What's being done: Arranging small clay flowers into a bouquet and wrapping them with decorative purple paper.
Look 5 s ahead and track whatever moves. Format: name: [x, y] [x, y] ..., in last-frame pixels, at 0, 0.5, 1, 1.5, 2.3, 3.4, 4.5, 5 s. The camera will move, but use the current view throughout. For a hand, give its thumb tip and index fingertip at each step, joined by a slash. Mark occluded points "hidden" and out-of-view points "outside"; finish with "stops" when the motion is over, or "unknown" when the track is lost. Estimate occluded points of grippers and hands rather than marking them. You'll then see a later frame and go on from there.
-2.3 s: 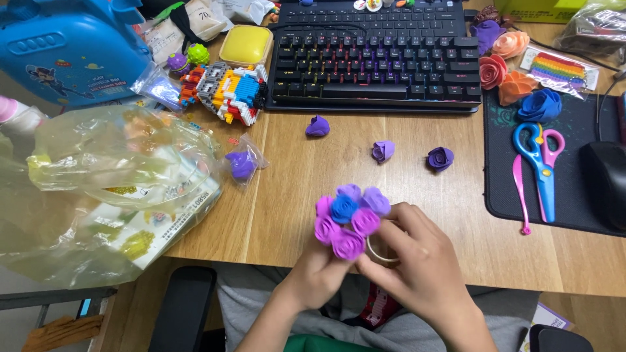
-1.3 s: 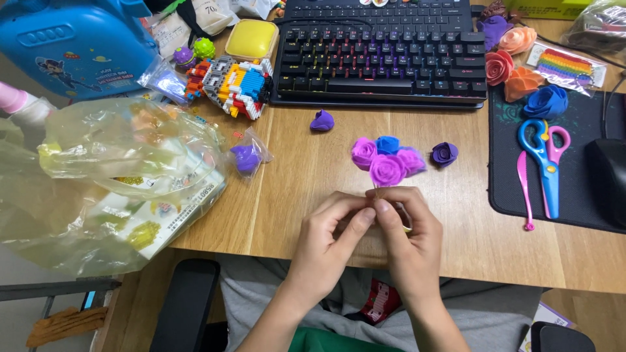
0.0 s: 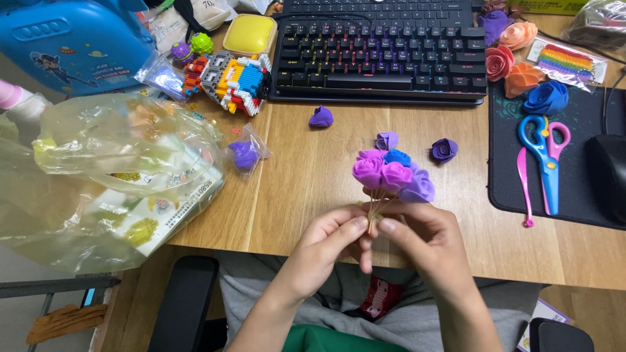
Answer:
bouquet of small clay roses: [389, 181] [389, 176] [378, 171] [386, 177] [388, 173] [396, 174] [389, 171] [387, 178]
left hand: [365, 222]/[374, 237] [364, 218]/[373, 225] [357, 210]/[366, 217] [353, 207]/[354, 206] [357, 208]/[366, 218] [361, 208]/[369, 215] [367, 211]/[374, 217] [362, 216]/[369, 239]
right hand: [381, 223]/[373, 216] [375, 216]/[376, 216] [371, 212]/[365, 211] [365, 209]/[363, 202] [371, 205]/[367, 201] [377, 203]/[374, 199] [376, 206]/[374, 204] [369, 214]/[370, 230]

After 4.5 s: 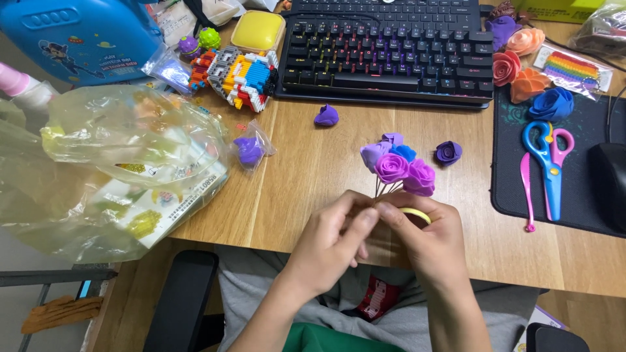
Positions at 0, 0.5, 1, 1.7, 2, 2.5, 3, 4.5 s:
bouquet of small clay roses: [395, 172] [394, 179] [391, 173] [387, 181] [380, 184] [388, 265] [365, 206] [298, 231]
thin yellow tape roll: [412, 217] [413, 221] [410, 216] [408, 217] [406, 219] [434, 262] [401, 249] hidden
left hand: [372, 211]/[378, 218] [367, 216]/[373, 240] [366, 210]/[373, 207] [360, 213]/[364, 217] [356, 212]/[371, 204] [362, 264]/[376, 252] [359, 229]/[368, 217] [255, 211]/[329, 242]
right hand: [381, 207]/[378, 205] [374, 215]/[375, 231] [379, 204]/[376, 199] [373, 211]/[374, 198] [370, 213]/[375, 195] [377, 257]/[394, 252] [383, 237]/[398, 242] [400, 267]/[405, 252]

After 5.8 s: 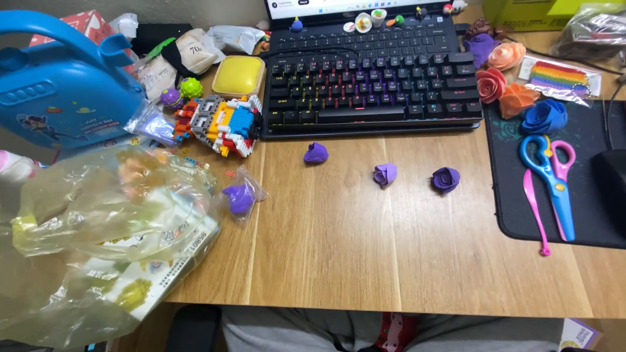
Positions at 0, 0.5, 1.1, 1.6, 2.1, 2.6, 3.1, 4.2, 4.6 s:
bouquet of small clay roses: hidden hidden [266, 271] [406, 91] [387, 84] [383, 86] [399, 89] [413, 98] [403, 108]
thin yellow tape roll: hidden hidden [501, 155] [476, 156] [503, 198] [486, 160] [493, 153] stops

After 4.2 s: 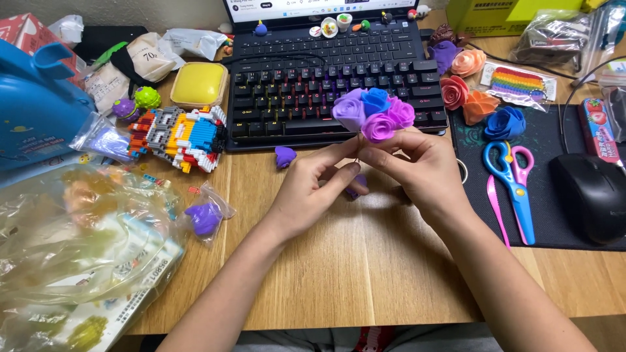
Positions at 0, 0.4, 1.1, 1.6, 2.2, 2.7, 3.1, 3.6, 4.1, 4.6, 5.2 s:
bouquet of small clay roses: [373, 116] [365, 127] [376, 129] [391, 141] [371, 127] [352, 124] [344, 118] [328, 114] [320, 130] [352, 162] [354, 172]
left hand: [357, 166]/[369, 135] [356, 166]/[375, 152] [354, 193]/[381, 168] [360, 202]/[368, 135] [361, 170]/[377, 161] [355, 153]/[371, 161] [350, 163]/[378, 148] [345, 154]/[374, 150] [344, 159]/[367, 149] [352, 181]/[366, 160] [350, 176]/[343, 166]
right hand: [360, 152]/[364, 145] [361, 150]/[371, 143] [354, 163]/[369, 154] [368, 162]/[377, 152] [368, 178]/[367, 177] [363, 173]/[351, 173] [365, 167]/[355, 168] [345, 180]/[354, 162] [346, 178]/[360, 155] [371, 163]/[371, 160] [364, 184]/[372, 162]

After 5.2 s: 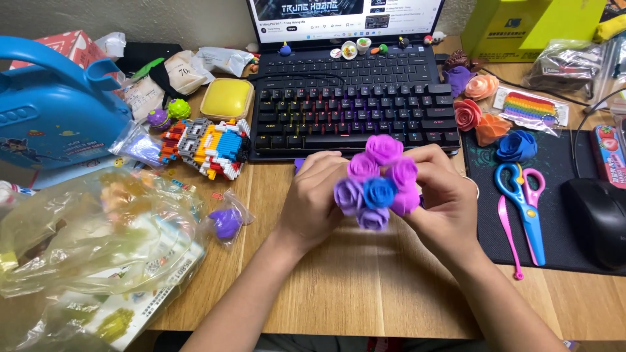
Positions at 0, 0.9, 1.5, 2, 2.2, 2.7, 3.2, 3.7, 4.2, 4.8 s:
bouquet of small clay roses: [378, 182] [385, 183] [377, 176] [351, 148] [289, 176] [292, 186] stops
translucent yellow plastic bag: [98, 257] [98, 257] [98, 257] [98, 257] [98, 257] [98, 257] [98, 257] [91, 268] [96, 262] [114, 255]
left hand: [367, 187]/[361, 178] [368, 186]/[365, 179] [360, 179]/[358, 172] [345, 199]/[335, 168] [272, 210]/[260, 174] [232, 261]/[239, 235] [145, 324]/[164, 297] [25, 303]/outside outside [129, 236]/[134, 205]
right hand: [381, 195]/[389, 175] [390, 185]/[393, 181] [371, 192]/[380, 179] [364, 179]/[364, 173] [335, 199]/[336, 193] [367, 207]/[362, 193] [164, 163]/[169, 140] [126, 241]/[131, 235] [114, 148]/[105, 128] [94, 102]/[105, 110]

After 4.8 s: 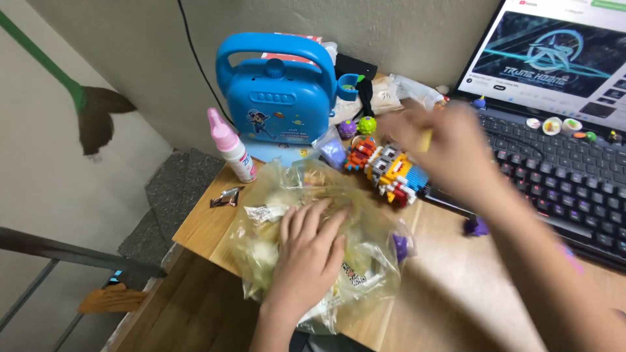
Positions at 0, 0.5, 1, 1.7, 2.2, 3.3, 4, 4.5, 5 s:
translucent yellow plastic bag: [318, 244] [311, 210] [302, 219] [327, 263] stops
pink DUZ cardboard box: [291, 49] [293, 45] [401, 15] [555, 351] outside outside outside outside outside
left hand: [342, 237]/[347, 210] [336, 218]/[348, 196] [327, 217]/[335, 191] outside/[559, 291] outside/[531, 332] outside outside outside/[517, 331] outside
right hand: [385, 126]/[378, 131] [302, 62]/[297, 35] [408, 41]/outside outside/[618, 348] outside outside outside outside outside

